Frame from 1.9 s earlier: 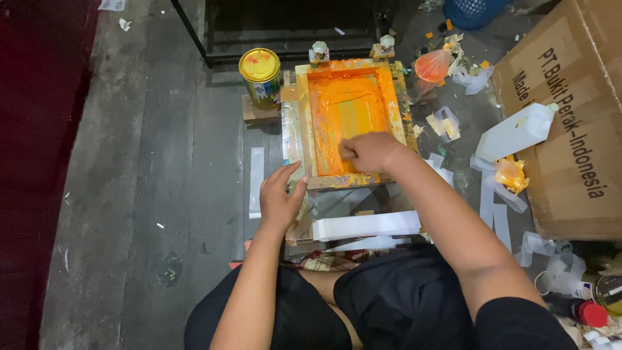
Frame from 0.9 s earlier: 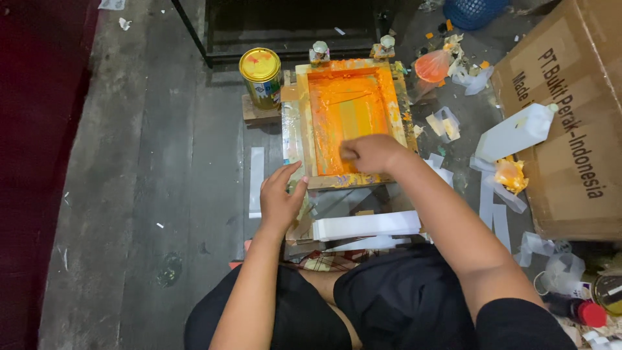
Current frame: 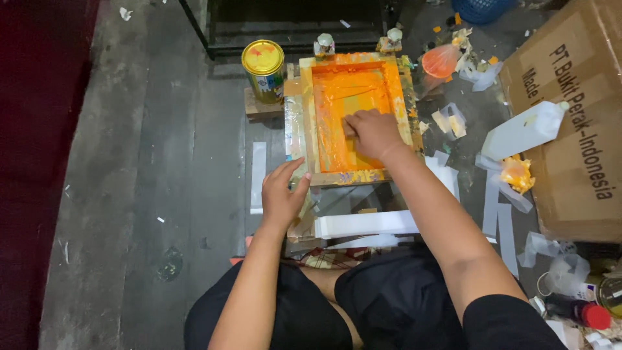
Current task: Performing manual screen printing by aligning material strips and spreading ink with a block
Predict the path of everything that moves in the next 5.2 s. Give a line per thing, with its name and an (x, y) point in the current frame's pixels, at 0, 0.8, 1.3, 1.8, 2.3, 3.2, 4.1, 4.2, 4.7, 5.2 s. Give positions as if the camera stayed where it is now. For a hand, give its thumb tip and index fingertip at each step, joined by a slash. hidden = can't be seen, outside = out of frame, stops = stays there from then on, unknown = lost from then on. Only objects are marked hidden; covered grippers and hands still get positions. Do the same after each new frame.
wooden squeegee block: (350, 128) (350, 133) (357, 168) (352, 130) (358, 166) (348, 146) (346, 131) (347, 143) (348, 128) (348, 141)
right hand: (360, 139)/(348, 121) (356, 146)/(346, 123) (368, 178)/(356, 165) (355, 141)/(347, 119) (367, 175)/(363, 174) (361, 161)/(349, 148) (354, 146)/(345, 120) (357, 155)/(345, 135) (354, 134)/(352, 129) (356, 153)/(349, 137)

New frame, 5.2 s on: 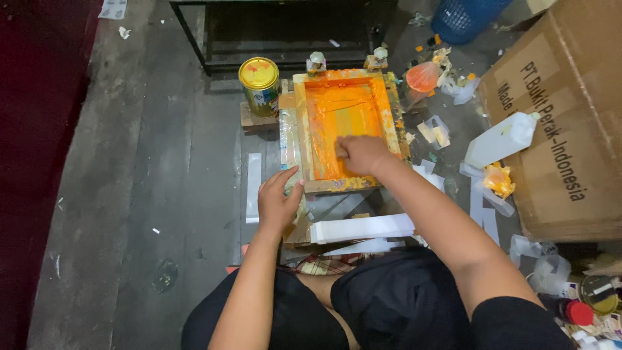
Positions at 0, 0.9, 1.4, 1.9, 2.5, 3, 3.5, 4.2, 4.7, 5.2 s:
wooden squeegee block: (341, 150) (401, 163) (396, 165) (408, 157) (429, 119) (426, 125) (406, 162) (409, 169) stops
wooden screen printing frame with orange ink: (345, 129) (345, 129) (348, 129) (354, 123) (361, 106) (362, 109) (355, 129) stops
translucent white material strip: hidden hidden hidden (403, 184) (403, 184) (393, 177) (405, 242) (386, 248) (411, 234) (394, 220)
left hand: (301, 183)/(298, 168) (311, 196)/(303, 176) (307, 200)/(305, 178) (303, 202)/(302, 183) (359, 194)/(354, 175) (337, 199)/(339, 191) (297, 220)/(302, 212) (316, 220)/(311, 207) (330, 216)/(324, 205) (314, 210)/(308, 199)
right hand: (348, 161)/(341, 146) (403, 175)/(394, 150) (386, 191)/(385, 154) (395, 180)/(401, 146) (403, 144)/(429, 115) (403, 153)/(428, 122) (391, 189)/(395, 153) (349, 226)/(346, 209) (339, 221)/(341, 212) (366, 196)/(368, 193)

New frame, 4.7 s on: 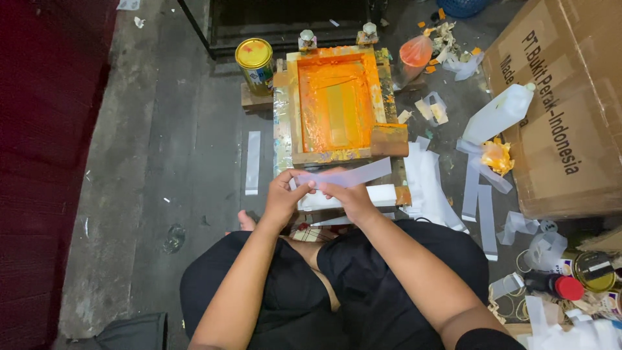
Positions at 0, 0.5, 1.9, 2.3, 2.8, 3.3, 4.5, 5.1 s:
translucent white material strip: (342, 177) (330, 166) (326, 157) (321, 157) (317, 158) (289, 173) (305, 161) (318, 159)
left hand: (312, 183)/(307, 172) (297, 176)/(292, 167) (278, 169)/(279, 166) (280, 170)/(270, 164) (276, 168)/(263, 154) (295, 175)/(297, 159) (269, 163)/(281, 158) (277, 166)/(275, 162)
right hand: (318, 186)/(322, 179) (345, 164)/(348, 161) (366, 147)/(367, 146) (361, 155)/(366, 139) (361, 153)/(361, 148) (333, 170)/(332, 164) (353, 159)/(352, 154) (366, 150)/(363, 148)

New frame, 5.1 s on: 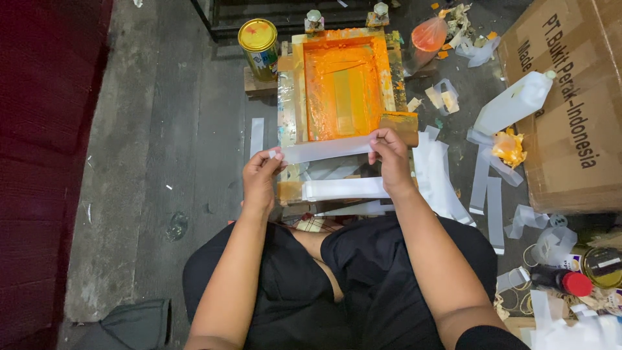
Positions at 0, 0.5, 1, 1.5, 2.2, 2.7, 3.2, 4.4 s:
translucent white material strip: (325, 149) (337, 152) (362, 179) (359, 171) (333, 151) (307, 152) (251, 139) (255, 147)
left hand: (280, 155)/(278, 150) (287, 159)/(285, 154) (316, 177)/(311, 169) (310, 173)/(305, 166) (292, 162)/(286, 155) (260, 167)/(251, 156) (230, 173)/(229, 165) (254, 175)/(252, 171)
right hand: (373, 140)/(370, 137) (356, 155)/(355, 154) (323, 176)/(315, 167) (328, 171)/(322, 163) (364, 143)/(363, 143) (353, 146)/(350, 143) (270, 114)/(267, 106) (259, 123)/(252, 115)

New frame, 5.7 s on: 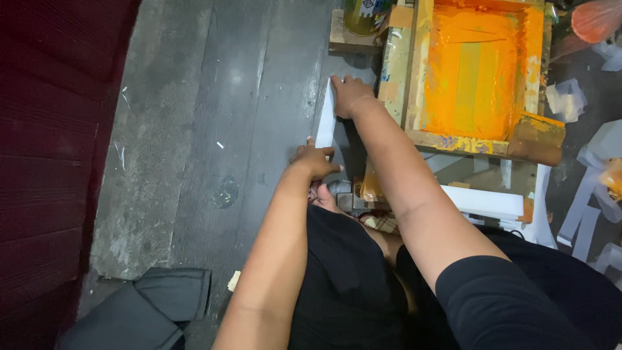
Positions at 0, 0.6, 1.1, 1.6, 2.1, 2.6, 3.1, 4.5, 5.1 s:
translucent white material strip: hidden hidden hidden hidden hidden hidden (471, 207) (477, 207) (500, 194)
left hand: (341, 165)/(333, 152) (343, 172)/(333, 152) (344, 169)/(329, 150) (346, 168)/(331, 146) (339, 144)/(325, 125) (420, 178)/(421, 153) (440, 217)/(444, 185) (454, 220)/(458, 193) (442, 204)/(446, 179)
right hand: (340, 106)/(332, 80) (337, 111)/(324, 82) (338, 110)/(325, 82) (339, 105)/(325, 76) (344, 134)/(335, 109) (545, 213)/(559, 187) (493, 224)/(492, 192) (504, 224)/(501, 196) (539, 214)/(547, 180)

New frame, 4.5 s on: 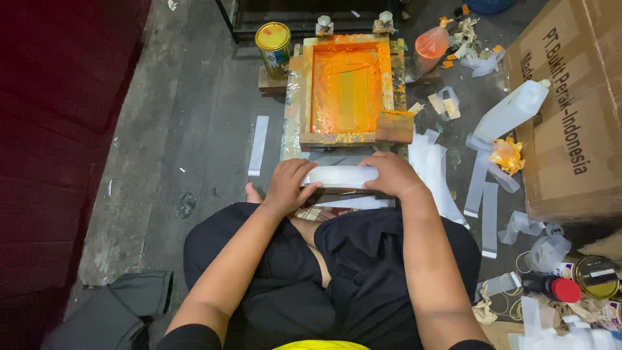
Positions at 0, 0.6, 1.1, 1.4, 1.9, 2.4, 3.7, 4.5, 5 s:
translucent white material strip: (340, 175) (343, 159) (341, 154) (347, 139) (360, 155) (350, 152) (300, 146) (288, 160) (310, 140)
left hand: (320, 184)/(317, 164) (310, 174)/(306, 154) (306, 166)/(303, 147) (304, 152)/(295, 133) (323, 166)/(317, 155) (309, 156)/(302, 148) (301, 143)/(301, 130) (317, 161)/(311, 155) (288, 139)/(285, 142)
right hand: (364, 186)/(363, 167) (367, 168)/(368, 144) (374, 153)/(374, 136) (381, 139)/(382, 120) (320, 161)/(319, 165) (340, 146)/(337, 149) (344, 146)/(344, 137) (327, 160)/(325, 147) (353, 144)/(353, 132)

